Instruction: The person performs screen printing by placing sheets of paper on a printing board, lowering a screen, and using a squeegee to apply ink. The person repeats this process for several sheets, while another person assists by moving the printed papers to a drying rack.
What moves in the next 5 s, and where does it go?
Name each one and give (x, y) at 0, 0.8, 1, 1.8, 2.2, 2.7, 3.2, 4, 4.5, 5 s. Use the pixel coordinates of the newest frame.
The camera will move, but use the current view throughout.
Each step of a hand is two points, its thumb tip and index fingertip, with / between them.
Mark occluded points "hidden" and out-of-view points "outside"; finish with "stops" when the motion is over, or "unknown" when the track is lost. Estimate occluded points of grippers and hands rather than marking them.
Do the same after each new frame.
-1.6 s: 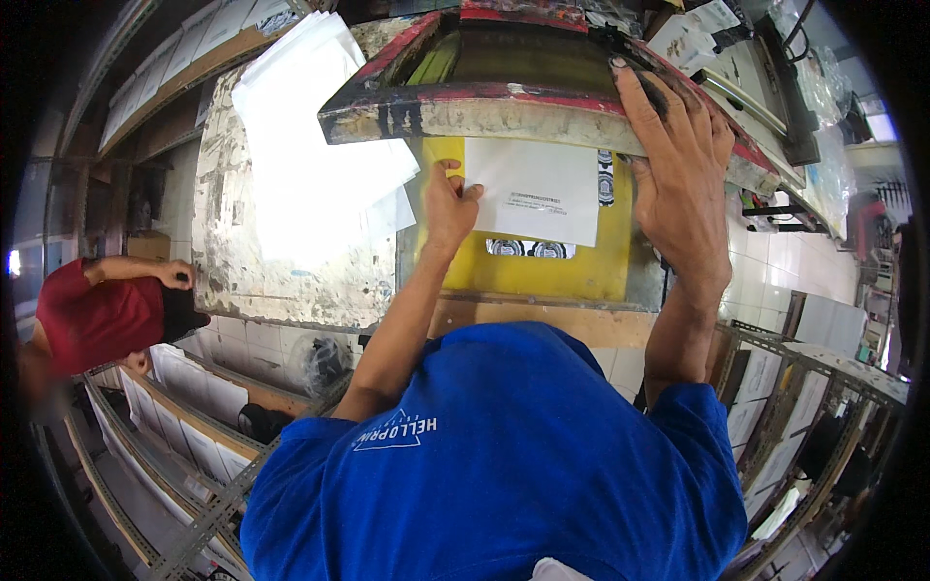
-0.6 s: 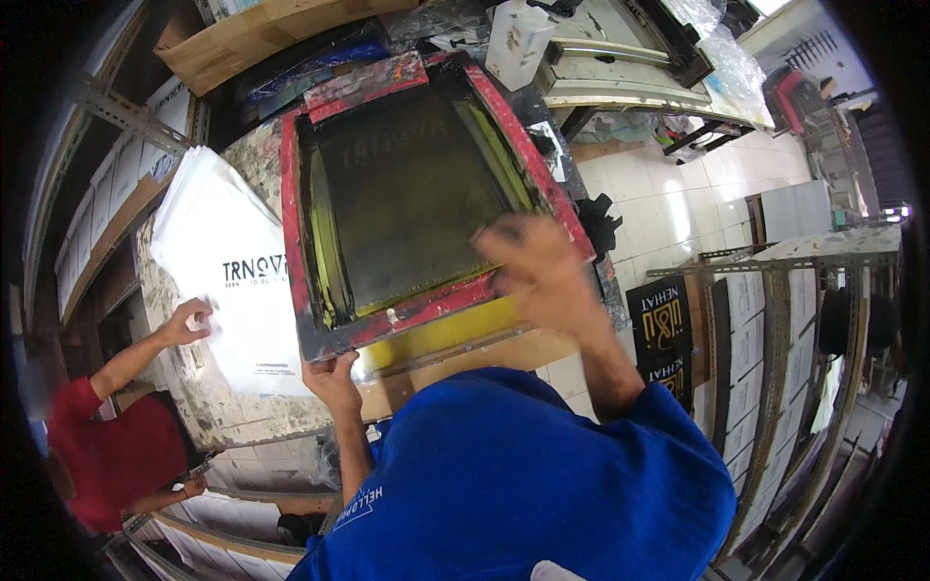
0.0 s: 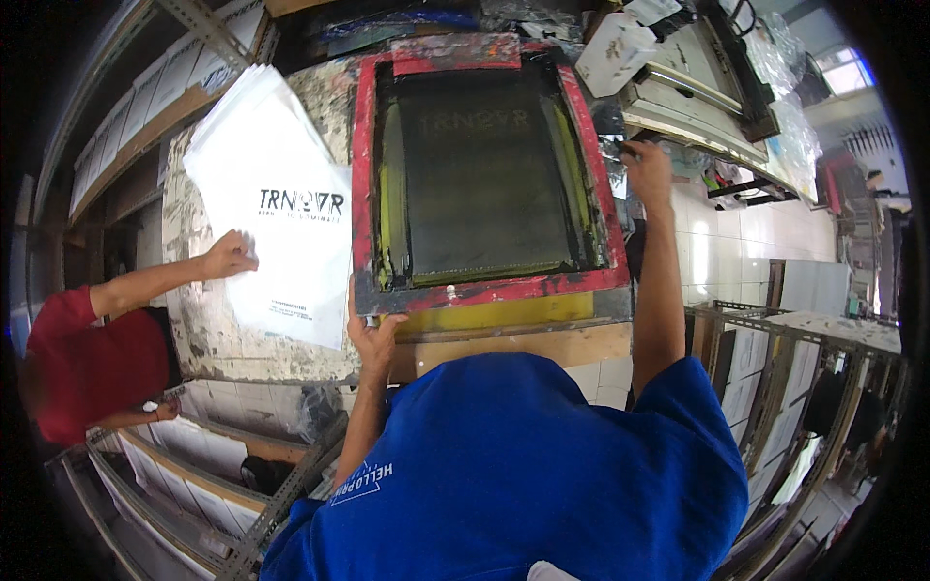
black rag: (635, 250) (635, 250) (635, 250) (635, 250) (635, 250) (635, 250) (608, 275) (568, 310) hidden hidden
small black ink-soaked wad: (623, 150) (524, 227) (474, 233) (554, 235) (428, 255) (635, 150) hidden hidden hidden hidden
left hand: (401, 314)/(355, 278) (408, 311)/(358, 277) (408, 311)/(357, 276) (405, 315)/(357, 280) (400, 313)/(349, 278) (395, 313)/(346, 279) (362, 288)/(315, 253) (370, 292)/(325, 261) (395, 302)/(322, 258) (393, 306)/(325, 264)
right hand: (622, 159)/(619, 143) (525, 232)/(522, 218) (475, 239)/(475, 230) (551, 244)/(552, 231) (440, 261)/(434, 250) (634, 151)/(637, 143) (628, 253)/(637, 232) (580, 309)/(589, 289) (568, 237)/(541, 220) (595, 251)/(581, 225)

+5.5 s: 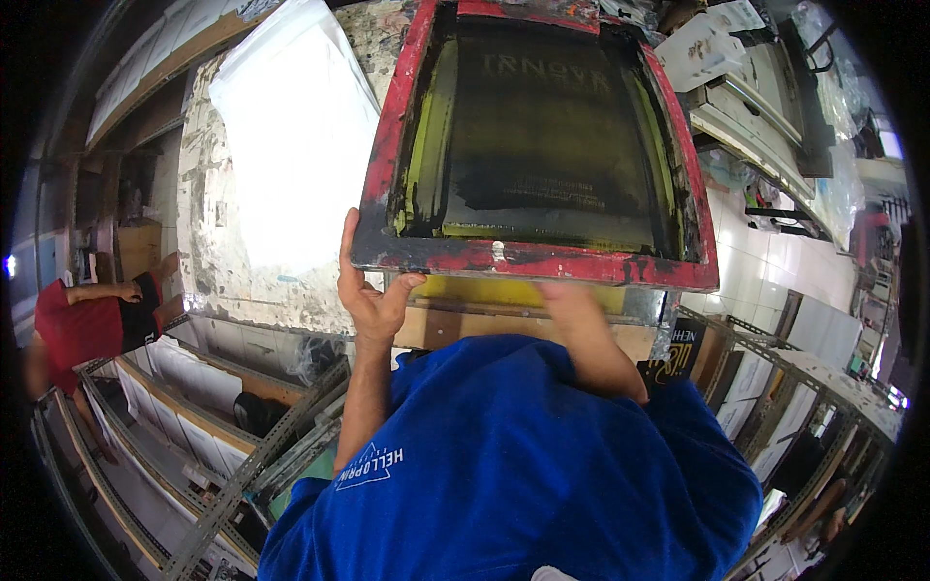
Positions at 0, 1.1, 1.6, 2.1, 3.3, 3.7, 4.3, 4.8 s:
red screen printing frame: (541, 138) (558, 136) (540, 128) (589, 18) (671, 48) (649, 58) (263, 29) (608, 112)
white paper sheet: hidden hidden hidden (312, 161) (510, 143) (519, 148) (534, 157) (565, 206)
black rag: hidden (650, 275) (668, 262) stops
left hand: (425, 269)/(352, 211) (406, 235)/(323, 173) (406, 199)/(309, 123) (418, 205)/(408, 175) (543, 222)/(554, 187) unknown
right hand: (593, 224)/(569, 200) (664, 261)/(684, 243) (714, 298)/(793, 263) (774, 165)/(825, 102) (782, 136)/(824, 83) (767, 130)/(832, 91) (771, 135)/(826, 93) (688, 279)/(722, 274)

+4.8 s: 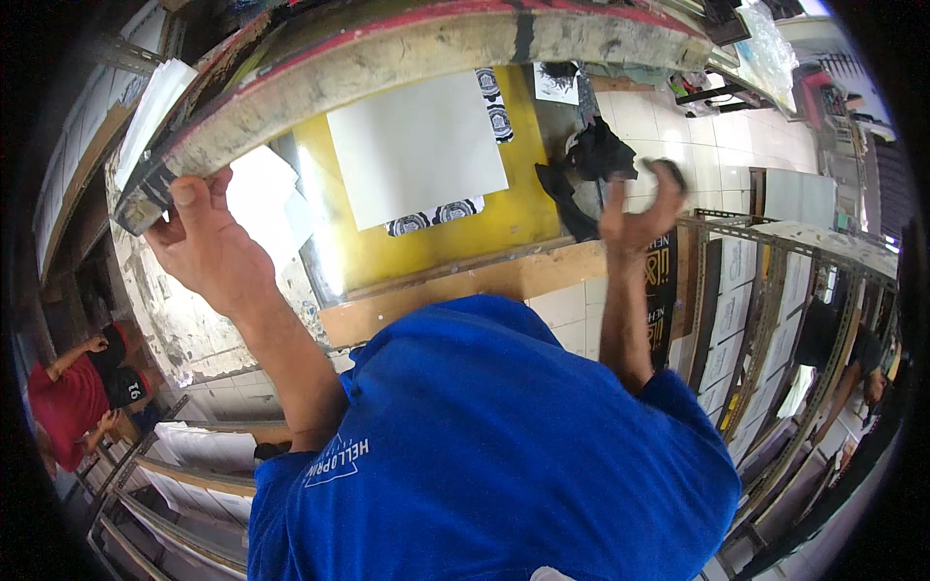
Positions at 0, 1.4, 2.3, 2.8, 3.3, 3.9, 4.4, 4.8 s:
red screen printing frame: (421, 36) (408, 110) (395, 106) (393, 104) (392, 105) (394, 103) (397, 105) (402, 106)
red ink-stained squeegee: outside outside outside (354, 11) outside (407, 191) (411, 191) (394, 108)
black rag: (589, 163) (597, 118) stops
left hand: (180, 181)/(156, 171) (368, 267)/(306, 245) (391, 271)/(319, 247) (389, 270)/(316, 246) (387, 270)/(317, 247) (379, 258)/(313, 236) (379, 257)/(317, 235) (379, 267)/(323, 241)
right hand: (607, 173)/(643, 154) (607, 123)/(604, 101) (379, 0)/outside (381, 19)/(362, 5) outside (451, 180)/(415, 150) (442, 201)/(395, 159) (420, 122)/(389, 80)

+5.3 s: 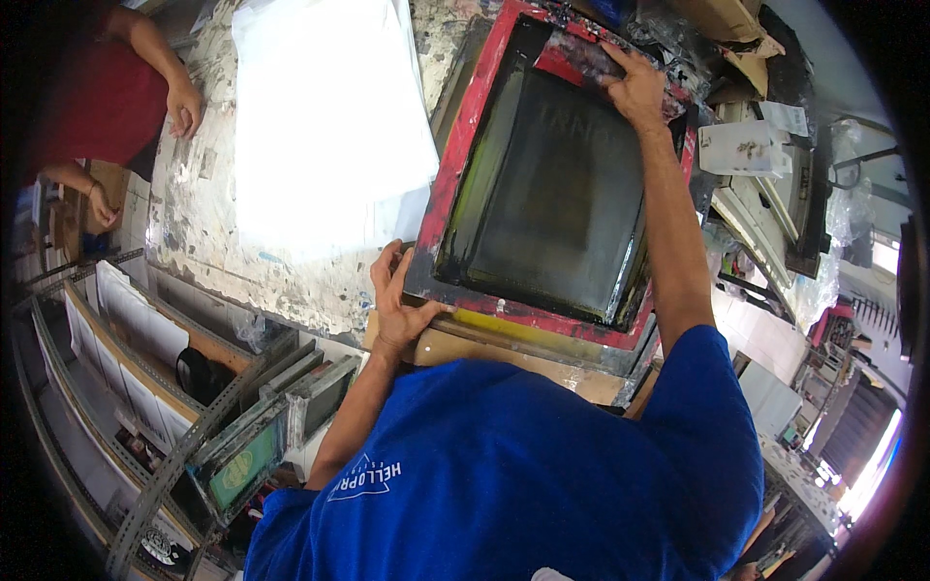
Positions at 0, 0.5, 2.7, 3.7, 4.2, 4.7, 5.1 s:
red screen printing frame: (559, 177) (566, 180) hidden hidden hidden hidden (577, 187)
red ink-stained squeegee: (607, 77) (598, 170) hidden hidden hidden hidden (575, 295)
white paper sheet: hidden hidden (211, 262) (97, 353) (97, 353) (97, 353) hidden
white paper sheet: hidden hidden hidden (478, 153) (556, 183) (581, 207) (581, 207)
left hand: (453, 305)/(413, 247) (453, 302)/(411, 247) (252, 157)/(228, 151) (506, 227)/(515, 181) (565, 269)/(591, 227) (581, 270)/(573, 177) (449, 301)/(406, 234)
right hand: (599, 76)/(600, 41) (588, 171)/(580, 137) unknown

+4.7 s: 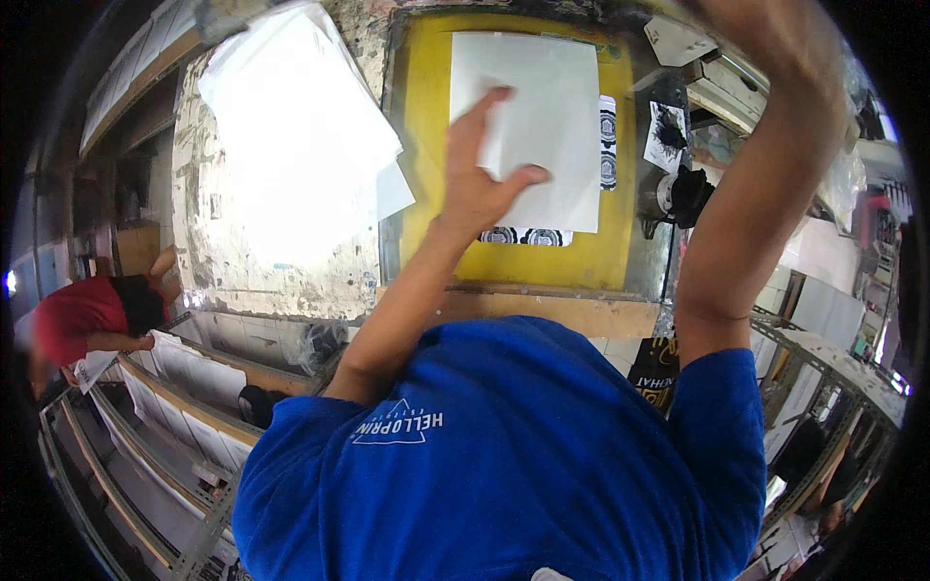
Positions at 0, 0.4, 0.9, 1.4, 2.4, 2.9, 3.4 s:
red screen printing frame: hidden (526, 113) (526, 113) (524, 118) (519, 99) outside outside
red ink-stained squeegee: hidden (535, 200) (536, 152) (534, 14) (543, 165) hidden hidden
white paper sheet: (525, 131) (525, 131) (525, 131) (525, 131) (525, 131) (525, 131) (505, 103)
left hand: (545, 184)/(500, 98) (438, 255)/(387, 205) (441, 262)/(403, 218) (448, 266)/(406, 223) (414, 230)/(343, 185) (456, 33)/(444, 20) (401, 41)/(397, 40)

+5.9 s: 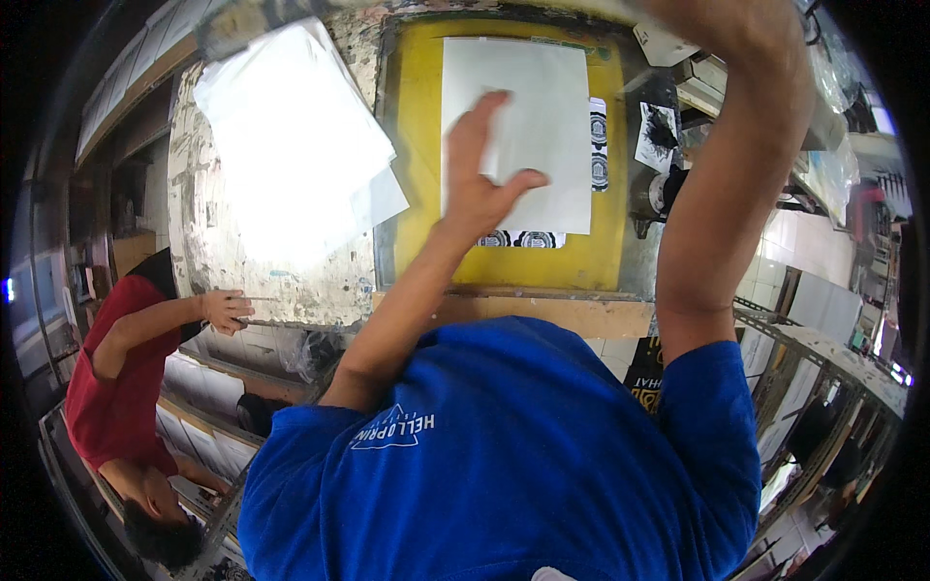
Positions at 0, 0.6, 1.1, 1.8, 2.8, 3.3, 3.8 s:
red screen printing frame: hidden (517, 125) (509, 121) (516, 121) outside outside outside
red ink-stained squeegee: hidden (530, 218) (531, 75) outside hidden hidden hidden
white paper sheet: (516, 135) (516, 135) (516, 135) (516, 135) (516, 135) (508, 115) (297, 164)
left hand: (547, 183)/(501, 104) (432, 262)/(392, 219) (435, 267)/(398, 226) (438, 272)/(393, 231) (434, 31)/(417, 18) (419, 51)/(413, 50) (226, 228)/(231, 230)

